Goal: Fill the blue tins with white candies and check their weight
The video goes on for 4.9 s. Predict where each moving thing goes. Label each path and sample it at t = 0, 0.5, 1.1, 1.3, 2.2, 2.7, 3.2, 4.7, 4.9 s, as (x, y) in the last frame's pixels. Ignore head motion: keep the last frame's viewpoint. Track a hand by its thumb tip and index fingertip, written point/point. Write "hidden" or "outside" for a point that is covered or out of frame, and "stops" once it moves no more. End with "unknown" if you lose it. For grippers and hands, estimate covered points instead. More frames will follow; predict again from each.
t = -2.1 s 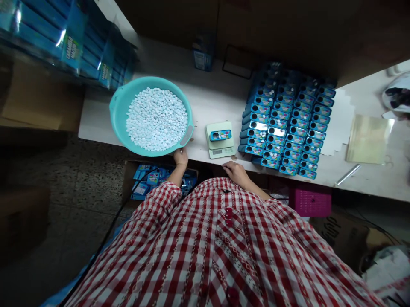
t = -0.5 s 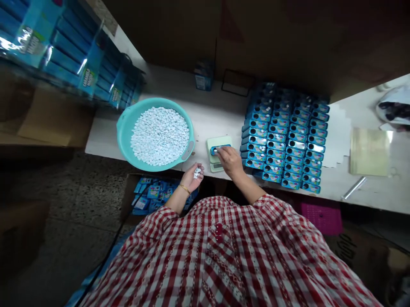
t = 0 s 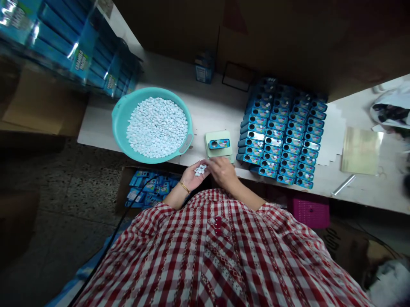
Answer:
blue candy tin: (219, 144) (219, 144) (219, 144) (219, 144) (219, 144) (213, 92) (203, 81) stops
handful of white candies: (201, 170) (201, 185) (204, 163) (198, 165) (188, 165) (184, 167) (192, 165) (198, 175) (196, 178)
left hand: (201, 163)/(205, 161) (203, 176)/(206, 177) (205, 155)/(210, 153) (199, 156)/(205, 154) (187, 158)/(192, 153) (182, 160)/(185, 153) (192, 158)/(195, 153) (198, 164)/(207, 161) (197, 169)/(206, 166)
right hand: (209, 166)/(205, 159) (206, 186)/(202, 182) (214, 153)/(210, 152) (214, 147)/(211, 145) (224, 152)/(224, 135) (219, 91)/(217, 86) (235, 96)/(231, 88) (202, 178)/(196, 173) (200, 181)/(196, 179)

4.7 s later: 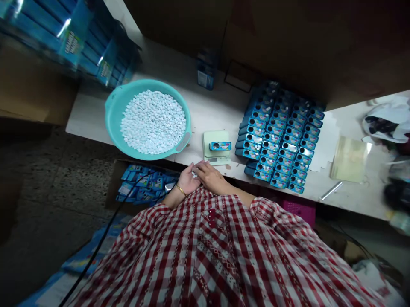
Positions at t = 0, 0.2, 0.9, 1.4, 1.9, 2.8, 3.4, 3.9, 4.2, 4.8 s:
blue candy tin: (220, 146) (220, 146) (220, 146) (220, 146) (220, 146) (220, 146) (220, 146) (218, 143) (210, 113) (203, 88)
handful of white candies: (194, 174) (191, 177) (202, 163) (186, 163) (190, 163) (198, 162) (186, 159) (197, 154) (187, 153) (176, 154)
left hand: (195, 163)/(204, 161) (193, 168)/(203, 165) (204, 154)/(212, 151) (186, 153)/(193, 149) (190, 162)/(194, 163) (201, 155)/(206, 153) (190, 155)/(191, 145) (200, 147)/(202, 145) (188, 147)/(189, 145) (177, 143)/(179, 142)
right hand: (198, 178)/(192, 172) (196, 180)/(192, 178) (214, 150)/(211, 149) (217, 147)/(213, 148) unknown

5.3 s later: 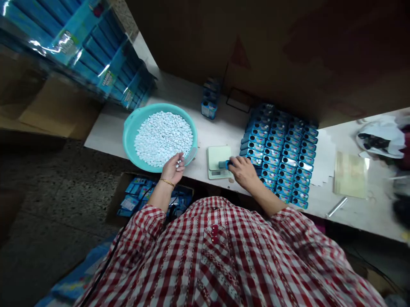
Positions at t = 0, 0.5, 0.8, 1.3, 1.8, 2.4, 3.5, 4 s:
handful of white candies: hidden hidden (178, 143) (156, 156) (197, 170) (209, 161) (189, 180) (202, 169)
left hand: (180, 153)/(183, 154) (185, 146)/(177, 143) (183, 142)/(179, 140) (151, 146)/(154, 151) (200, 162)/(204, 161) (207, 153)/(211, 151) (193, 172)/(199, 168) (205, 161)/(209, 159)
right hand: (233, 168)/(231, 169) (230, 168)/(229, 162) (237, 171)/(236, 167) (182, 193)/(179, 192) (199, 170)/(196, 164) (216, 156)/(212, 157) (193, 179)/(192, 178) (206, 166)/(203, 164)

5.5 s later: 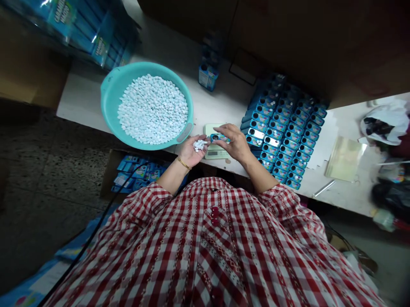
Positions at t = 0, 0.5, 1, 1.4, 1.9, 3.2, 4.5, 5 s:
blue candy tin: (219, 137) (211, 115) (206, 84) stops
blue candy tin: (254, 141) (254, 141) (254, 141) (254, 141) (247, 143) (232, 123) stops
pale green digital scale: (217, 143) (217, 143) (217, 140) (225, 130) stops
handful of white candies: (199, 145) (170, 152) (173, 156) (183, 154) (198, 153) (198, 164) (197, 152) (196, 154)
left hand: (199, 136)/(203, 137) (169, 143)/(171, 142) (174, 148)/(175, 148) (184, 147)/(187, 147) (200, 145)/(204, 146) (201, 155)/(204, 155) (198, 145)/(205, 141) (197, 148)/(203, 143)
right hand: (215, 140)/(214, 130) (216, 120)/(213, 112) (215, 156)/(205, 151) (216, 146)/(211, 135) (247, 144)/(244, 143) (206, 165)/(202, 162) (242, 126)/(237, 124) (228, 126)/(221, 125)

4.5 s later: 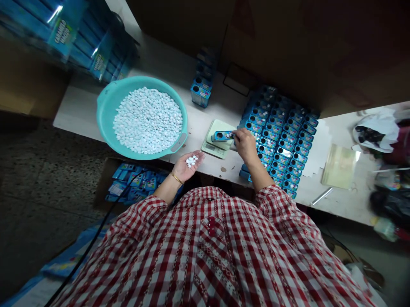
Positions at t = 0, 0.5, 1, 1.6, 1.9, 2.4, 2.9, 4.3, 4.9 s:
handful of white candies: (192, 161) (190, 163) (196, 170) stops
left hand: (193, 154)/(199, 149) (191, 157)/(197, 151) (201, 162)/(203, 161) (197, 162)/(202, 161) (196, 161)/(200, 159) (196, 159)/(200, 157) (197, 162)/(204, 158) (198, 159)/(206, 155) (196, 158)/(205, 154)
right hand: (236, 135)/(231, 133) (221, 136)/(215, 134) (200, 173)/(195, 169) (225, 136)/(221, 134) (235, 135)/(231, 134) (220, 136)/(215, 135) (201, 171)/(196, 168) (213, 152)/(210, 152) (205, 162)/(198, 158)

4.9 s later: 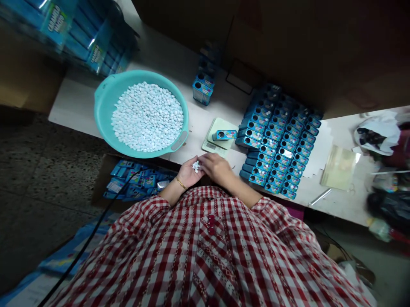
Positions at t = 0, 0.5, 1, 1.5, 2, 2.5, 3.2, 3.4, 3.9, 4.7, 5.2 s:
blue candy tin: (225, 135) (225, 135) (225, 135) (225, 135) (223, 135) (213, 126) (197, 102) stops
blue candy tin: (249, 142) (249, 142) (249, 142) (249, 142) (249, 142) (249, 142) (249, 142) (249, 142) (249, 142) (220, 139) (224, 139)
handful of white candies: (197, 166) (198, 169) (201, 163) (182, 163) (176, 158) (163, 153) (183, 145) (185, 145) (174, 146) (191, 156) (190, 166)
left hand: (197, 157)/(206, 154) (201, 159)/(205, 158) (202, 153)/(210, 152) (184, 155)/(189, 153) (176, 148)/(179, 150) (160, 144)/(164, 145) (187, 141)/(187, 133) (189, 139)/(189, 131) (176, 141)/(176, 132) (191, 147)/(199, 146) (190, 158)/(197, 157)
right hand: (206, 162)/(199, 158) (203, 167)/(200, 166) (212, 154)/(209, 154) (236, 140)/(235, 133) (224, 142)/(226, 125) (218, 131)/(218, 122) (187, 131)/(181, 128) (184, 136)/(180, 139) (201, 99)/(198, 98) (225, 142)/(221, 141) (195, 169)/(190, 166)

